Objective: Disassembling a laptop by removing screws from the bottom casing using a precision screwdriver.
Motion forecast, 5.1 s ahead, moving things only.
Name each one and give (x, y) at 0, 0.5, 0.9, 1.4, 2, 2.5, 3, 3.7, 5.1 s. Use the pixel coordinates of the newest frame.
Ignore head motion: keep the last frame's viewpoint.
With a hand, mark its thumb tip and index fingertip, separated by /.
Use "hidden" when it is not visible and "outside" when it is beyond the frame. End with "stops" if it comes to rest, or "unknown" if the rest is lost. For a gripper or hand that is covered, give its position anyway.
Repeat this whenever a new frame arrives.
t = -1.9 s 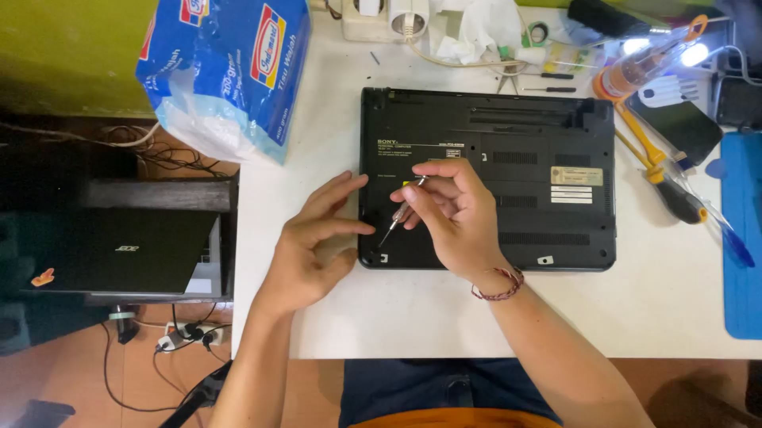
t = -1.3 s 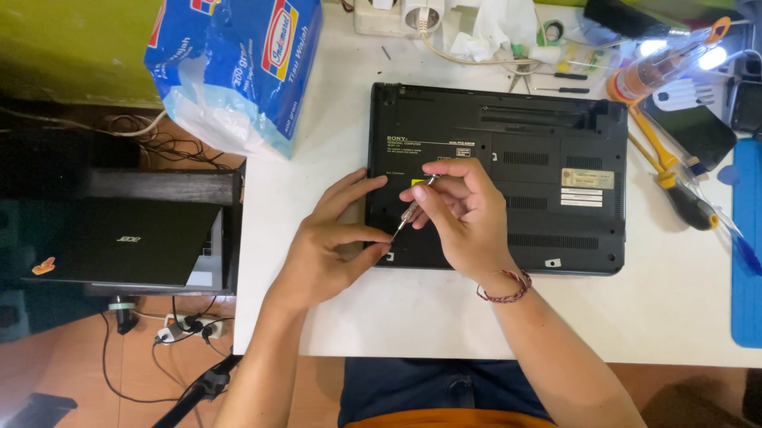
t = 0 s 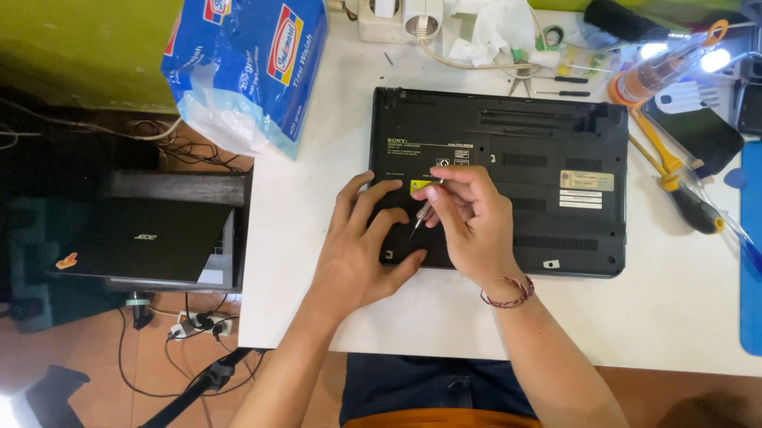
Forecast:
left hand: (424, 251)/(405, 220) (418, 255)/(410, 222) (418, 261)/(412, 222) (419, 258)/(406, 230) (417, 253)/(406, 229) (417, 252)/(406, 228) (421, 257)/(407, 229) (397, 246)/(398, 230) (407, 232)/(403, 222)
right hand: (436, 190)/(435, 175) (434, 191)/(432, 173) (432, 192)/(430, 174) (436, 188)/(436, 171) (434, 190)/(432, 170) (432, 190)/(428, 172) (432, 191)/(428, 172) (436, 189)/(432, 171) (454, 180)/(461, 168)

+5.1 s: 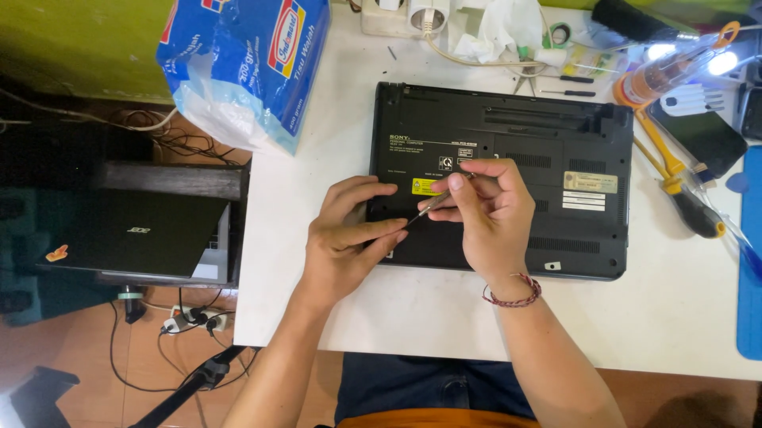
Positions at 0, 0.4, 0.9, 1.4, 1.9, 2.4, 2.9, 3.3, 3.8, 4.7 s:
silver precision screwdriver: (438, 200) (438, 200) (438, 200) (437, 201) (432, 207) (433, 211) (393, 236) (380, 244) hidden hidden
left hand: (409, 231)/(406, 221) (406, 229)/(402, 222) (407, 233)/(401, 223) (406, 230)/(399, 225) (408, 234)/(397, 217) (354, 201)/(363, 186) (351, 191)/(359, 181) (341, 186)/(357, 181) stops
right hand: (458, 178)/(465, 166) (458, 178)/(467, 166) (458, 179)/(467, 167) (456, 181)/(465, 170) (456, 189)/(467, 175) (454, 193)/(463, 176) (405, 225)/(410, 211) (388, 241)/(389, 231) (361, 250)/(352, 244) (368, 246)/(359, 240)

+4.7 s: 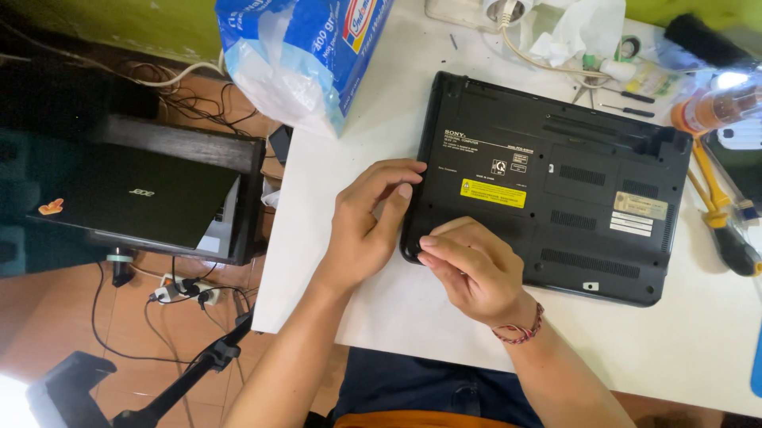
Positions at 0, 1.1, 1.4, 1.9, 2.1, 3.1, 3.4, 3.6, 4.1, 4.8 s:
silver precision screwdriver: hidden hidden hidden hidden hidden hidden hidden hidden (508, 222) (667, 199)
left hand: (401, 182)/(421, 179) (402, 182)/(422, 181) (402, 183)/(422, 180) (402, 183)/(421, 182) (400, 183)/(420, 182) (400, 183)/(422, 183) (400, 183)/(421, 185) (402, 184)/(421, 185) (403, 181)/(426, 183) (420, 193)/(432, 187)
right hand: (428, 248)/(422, 241) (431, 252)/(427, 248) (429, 252)/(429, 247) (426, 254)/(419, 252) (423, 261)/(418, 257) (417, 257)/(416, 256) (417, 259)/(419, 258) (415, 256)/(419, 254) (527, 210)/(553, 194) (700, 164)/(684, 153)

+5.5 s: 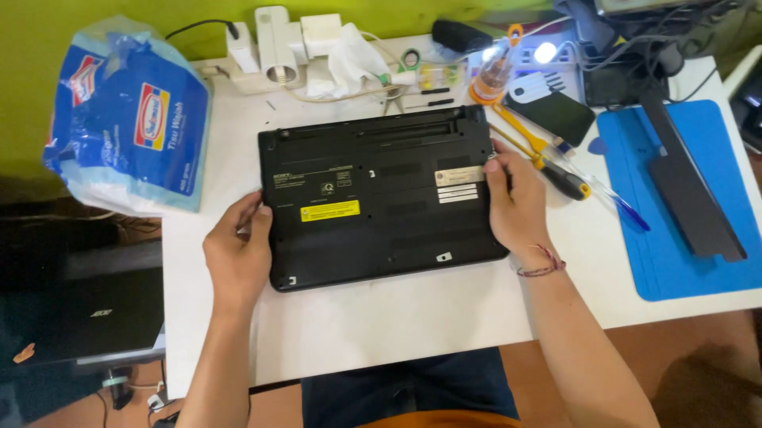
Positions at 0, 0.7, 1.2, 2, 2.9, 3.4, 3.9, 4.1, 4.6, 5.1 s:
silver precision screwdriver: (493, 157) (519, 166) (532, 164) (525, 165) (526, 162) (528, 164) (537, 160) (535, 163) (545, 161) (547, 161)
left hand: (262, 210)/(255, 195) (263, 191)/(246, 176) (251, 215)/(237, 187) (250, 212)/(241, 185) (247, 215)/(238, 185) (246, 222)/(229, 180) (247, 218)/(232, 181) (248, 214)/(234, 181) (252, 214)/(240, 187) (252, 216)/(241, 198)
right hand: (492, 157)/(488, 163) (524, 159)/(503, 172) (546, 150)/(524, 164) (534, 153)/(518, 164) (536, 151)/(520, 165) (540, 152)/(519, 161) (548, 152)/(529, 162) (547, 152)/(526, 163) (559, 152)/(539, 163) (561, 150)/(543, 164)

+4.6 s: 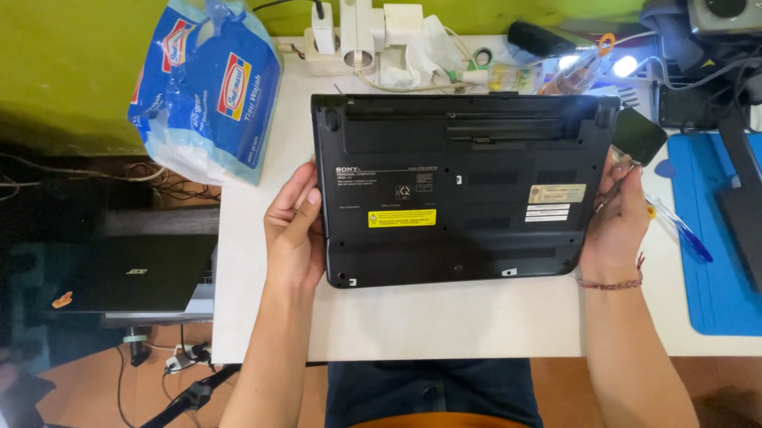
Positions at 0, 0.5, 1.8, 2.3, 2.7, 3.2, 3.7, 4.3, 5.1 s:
black Sony laptop: (460, 193) (457, 193) (445, 183) (441, 180) (442, 183) (446, 196) (442, 207) (445, 209) (453, 199)
silver precision screwdriver: (620, 178) (622, 179) (622, 178) (607, 185) (611, 184) (607, 186) (585, 187) (577, 187) (701, 186)
left hand: (319, 195)/(308, 167) (315, 197)/(306, 178) (294, 176)/(291, 161) (296, 176)/(289, 159) (300, 182)/(291, 162) (311, 198)/(296, 171) (337, 205)/(315, 170) (357, 202)/(323, 164) (417, 183)/(414, 147)
right hand: (637, 171)/(614, 179) (639, 168)/(619, 180) (643, 168)/(622, 171) (630, 169)/(613, 175) (638, 164)/(608, 178) (627, 172)/(598, 189) (595, 178)/(571, 200) (589, 182)/(567, 203) (731, 150)/(699, 156)

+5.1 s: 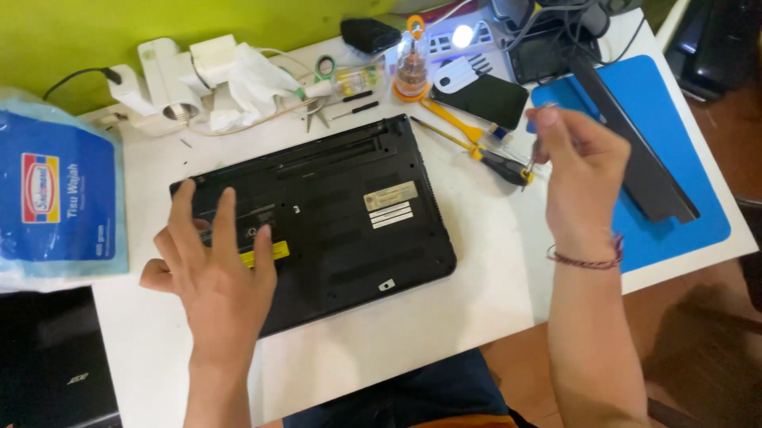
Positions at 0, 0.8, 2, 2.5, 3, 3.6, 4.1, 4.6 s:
silver precision screwdriver: (536, 149) (628, 105) (573, 125) (438, 171) (433, 173) (432, 175) (419, 187) (420, 187)
left hand: (260, 228)/(233, 197) (511, 216)/(523, 182) (435, 194)/(442, 176) (406, 230)/(392, 193) (407, 219)/(401, 212) (399, 214)/(392, 215) (395, 213)/(386, 214) (393, 212)/(385, 215)
right hand: (544, 107)/(528, 117) (649, 91)/(636, 94) (603, 104)/(583, 117) (450, 149)/(438, 158) (449, 151)/(437, 161) (452, 152)/(437, 159) (443, 162)/(431, 164) (446, 164)/(433, 165)

